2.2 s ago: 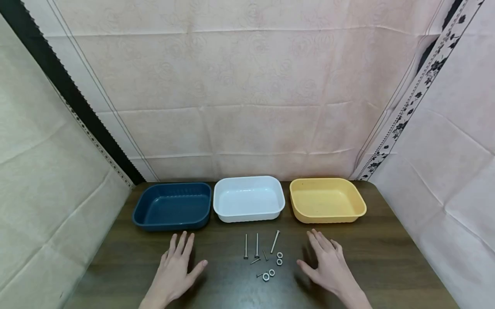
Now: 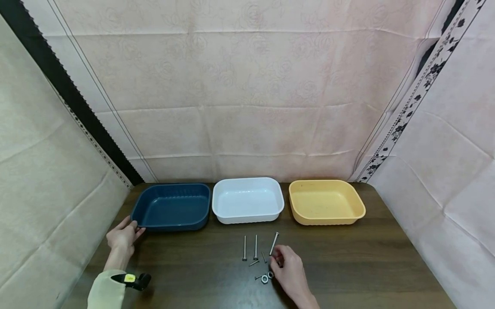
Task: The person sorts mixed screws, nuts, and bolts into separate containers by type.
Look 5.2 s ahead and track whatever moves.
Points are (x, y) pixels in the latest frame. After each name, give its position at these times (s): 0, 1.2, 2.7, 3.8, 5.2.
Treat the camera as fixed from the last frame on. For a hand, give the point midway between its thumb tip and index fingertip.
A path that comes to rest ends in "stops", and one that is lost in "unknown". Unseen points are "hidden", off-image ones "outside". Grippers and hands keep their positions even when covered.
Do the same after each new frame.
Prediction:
right hand: (271, 255) (261, 258) (262, 248) (232, 226) (194, 211)

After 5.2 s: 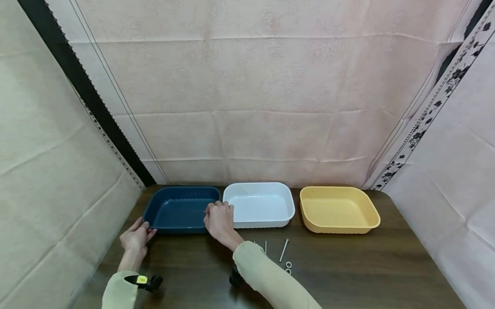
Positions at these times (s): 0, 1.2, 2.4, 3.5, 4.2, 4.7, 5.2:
right hand: (205, 214) (202, 215) (224, 219) (262, 245) (267, 263) (265, 268) (262, 269)

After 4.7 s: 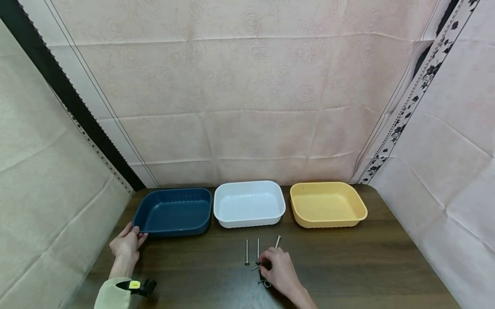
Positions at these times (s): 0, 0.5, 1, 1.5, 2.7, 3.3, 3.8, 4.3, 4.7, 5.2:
thin silver screw: (256, 268) (256, 268) (256, 270) (255, 270) (207, 223) (196, 218) (192, 217) (190, 217) (189, 217) hidden
right hand: (258, 266) (255, 267) (252, 269) (253, 268) (207, 224) (195, 219) (192, 218) (190, 218) stops

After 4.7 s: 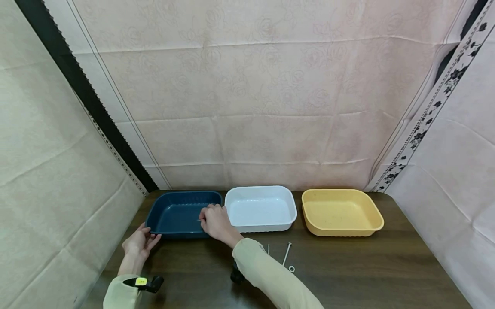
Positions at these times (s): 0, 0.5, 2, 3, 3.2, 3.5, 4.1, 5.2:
right hand: (199, 220) (199, 219) (230, 230) (267, 265) (270, 275) (268, 284) (267, 290) (265, 284)

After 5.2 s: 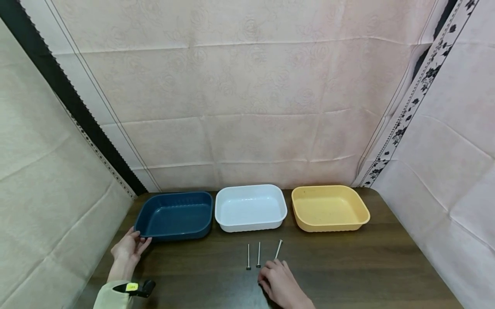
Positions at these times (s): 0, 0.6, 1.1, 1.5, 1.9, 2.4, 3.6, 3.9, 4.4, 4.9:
short dark screw: (260, 283) (257, 264) (244, 255) (230, 244) (214, 229) (198, 220) hidden hidden hidden hidden
right hand: (257, 282) (255, 265) (243, 255) (229, 244) (213, 230) (196, 222) (184, 218) (183, 218) (190, 212) (219, 212)

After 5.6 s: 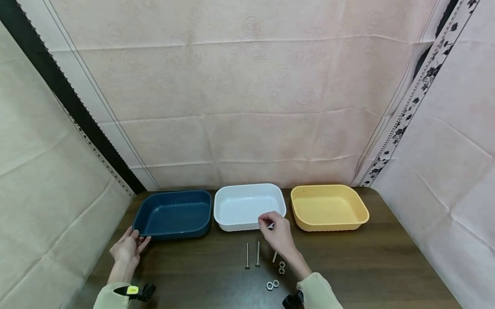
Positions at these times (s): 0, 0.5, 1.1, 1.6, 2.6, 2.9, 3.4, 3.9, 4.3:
left hand: (131, 230) (132, 231) (154, 230) (204, 230) (216, 218) stops
right hand: (257, 221) (272, 230) (283, 241) (286, 254) (286, 263) (286, 265) (284, 260) (280, 252) (276, 246)

